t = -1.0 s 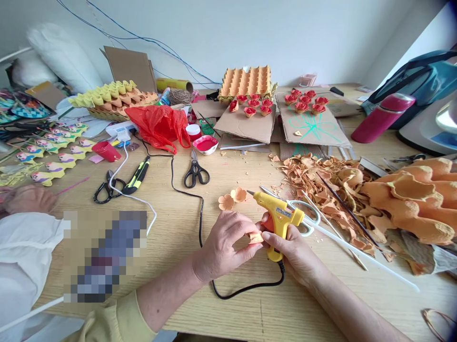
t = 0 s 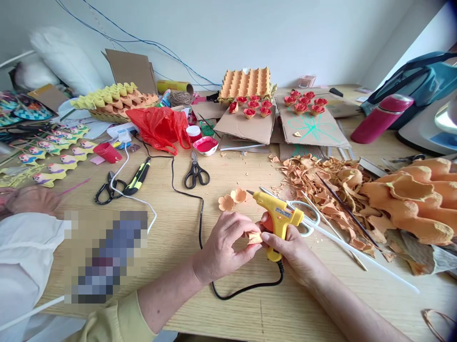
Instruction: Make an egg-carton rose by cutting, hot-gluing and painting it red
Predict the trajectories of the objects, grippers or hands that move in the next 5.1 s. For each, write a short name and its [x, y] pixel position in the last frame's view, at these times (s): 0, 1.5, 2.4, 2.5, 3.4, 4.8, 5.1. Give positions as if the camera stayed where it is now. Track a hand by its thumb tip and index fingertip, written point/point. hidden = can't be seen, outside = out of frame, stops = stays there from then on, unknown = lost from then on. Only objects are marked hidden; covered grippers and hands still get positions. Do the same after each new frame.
yellow hot glue gun: [279, 218] [291, 211] [286, 214] [282, 215] [286, 212] [281, 215] [281, 214]
orange egg-carton rosebud: [255, 238] [270, 233] [270, 233] [268, 236] [261, 239] [257, 238] [256, 238]
left hand: [258, 240]/[259, 236] [245, 221]/[244, 228] [250, 233]/[259, 218] [253, 238]/[264, 223] [258, 254]/[267, 231] [260, 242]/[263, 234] [260, 242]/[263, 232]
right hand: [262, 233]/[262, 224] [276, 227]/[272, 215] [278, 227]/[271, 218] [274, 230]/[268, 222] [267, 234]/[267, 219] [264, 232]/[263, 222] [263, 231]/[263, 220]

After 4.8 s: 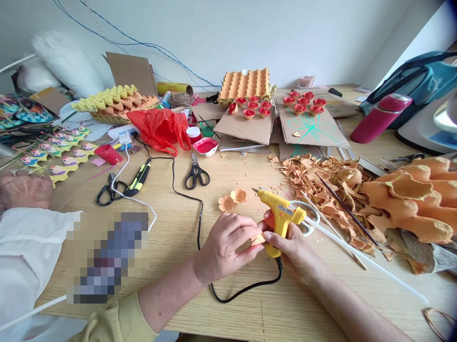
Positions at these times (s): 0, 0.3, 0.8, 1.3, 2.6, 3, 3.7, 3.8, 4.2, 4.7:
yellow hot glue gun: [281, 215] [281, 214] [280, 214] [281, 213] [281, 214] [281, 213] [284, 213] [283, 212] [279, 216] [292, 219]
orange egg-carton rosebud: [258, 238] [257, 238] [254, 236] [255, 238] [256, 237] [256, 236] [255, 232] [256, 234] [261, 241] [239, 214]
left hand: [260, 242]/[263, 234] [261, 242]/[264, 231] [262, 242]/[263, 233] [215, 195]/[216, 207] [259, 240]/[259, 233] [260, 240]/[260, 231] [256, 237]/[258, 226] [259, 241]/[258, 224] [261, 245]/[271, 234] [243, 219]/[244, 209]
right hand: [264, 232]/[263, 222] [264, 231]/[263, 220] [260, 232]/[262, 223] [261, 232]/[263, 223] [261, 229]/[263, 220] [262, 230]/[264, 220] [263, 232]/[265, 218] [264, 230]/[265, 218] [266, 227]/[262, 222] [280, 227]/[271, 229]

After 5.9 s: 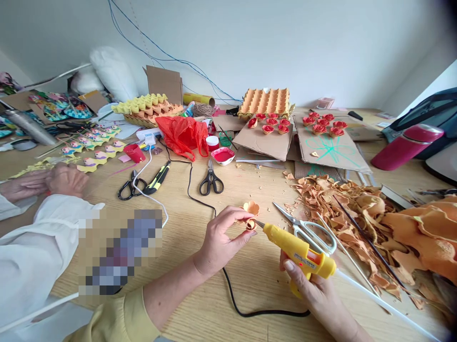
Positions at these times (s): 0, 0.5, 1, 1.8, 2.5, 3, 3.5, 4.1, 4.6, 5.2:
yellow hot glue gun: [298, 255] [299, 256] [298, 260] [300, 267] [311, 248] [299, 236] stops
orange egg-carton rosebud: [251, 224] [251, 224] [251, 225] [253, 228] [252, 230] [268, 249] [269, 253] stops
left hand: [253, 228]/[255, 218] [253, 229]/[255, 218] [255, 228]/[254, 220] [258, 232]/[257, 223] [257, 235]/[254, 228] [273, 255]/[273, 246] [274, 259]/[272, 253] [274, 260]/[272, 257] [278, 264]/[274, 259] [275, 260]/[273, 255]
right hand: [284, 263]/[280, 265] [284, 263]/[283, 274] [281, 262]/[286, 273] [285, 265]/[291, 274] [292, 251]/[294, 255] [277, 248]/[278, 241] [278, 252]/[277, 244] stops

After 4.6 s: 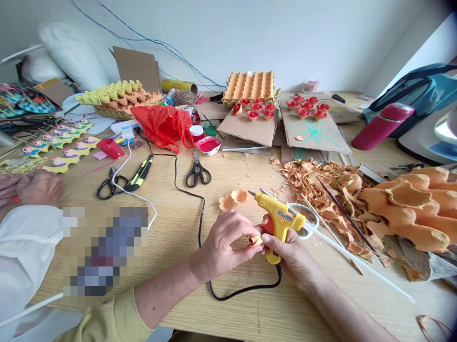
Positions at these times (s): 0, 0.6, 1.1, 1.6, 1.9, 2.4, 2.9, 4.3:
left hand: [263, 246]/[259, 241] [261, 242]/[258, 238] [259, 241]/[256, 238] [259, 240]/[258, 236] [259, 240]/[260, 234] [260, 240]/[257, 239] [259, 241]/[258, 239] [256, 238]/[256, 235]

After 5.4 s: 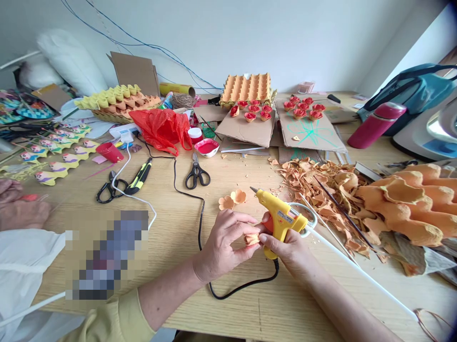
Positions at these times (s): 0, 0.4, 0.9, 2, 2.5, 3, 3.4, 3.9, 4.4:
yellow hot glue gun: [281, 217] [281, 217] [281, 217] [282, 216] [283, 216] [288, 213] [293, 212] [280, 214] [307, 207]
orange egg-carton rosebud: [252, 239] [251, 241] [252, 241] [251, 236] [252, 237] [246, 223] [242, 214] [253, 225] [240, 211]
left hand: [259, 241]/[261, 233] [259, 242]/[261, 235] [258, 241]/[260, 237] [256, 237]/[257, 232] [257, 238]/[259, 235] [248, 228]/[257, 216] [240, 210]/[246, 210] [257, 227]/[255, 222] [239, 209]/[242, 209]
right hand: [260, 236]/[262, 223] [259, 237]/[261, 225] [258, 238]/[261, 225] [260, 233]/[263, 222] [260, 232]/[264, 221] [266, 225]/[270, 218] [269, 220]/[273, 216] [258, 231]/[262, 219] [282, 215]/[286, 210]

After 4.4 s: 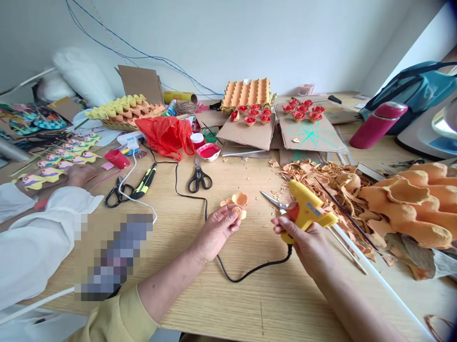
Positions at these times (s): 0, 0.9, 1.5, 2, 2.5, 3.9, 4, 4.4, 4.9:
yellow hot glue gun: [307, 209] [305, 209] [292, 214] [304, 210] [293, 218] [303, 211] [313, 208] [306, 209] [306, 209]
orange egg-carton rosebud: [240, 214] [250, 232] [260, 247] [244, 218] [243, 217] [273, 214] [284, 209] [281, 212] [278, 217]
left hand: [239, 212]/[243, 212] [250, 230]/[255, 230] [262, 253]/[269, 250] [247, 222]/[247, 215] [242, 219]/[246, 209] [251, 223]/[247, 229] [246, 218]/[240, 225] [244, 221]/[242, 210] [255, 228]/[252, 236]
right hand: [282, 217]/[286, 212] [287, 215]/[286, 212] [278, 227]/[272, 219] [287, 218]/[282, 213] [278, 229]/[272, 227] [277, 218]/[283, 215] [287, 211]/[293, 211] [284, 213]/[290, 211] [282, 219]/[287, 215]

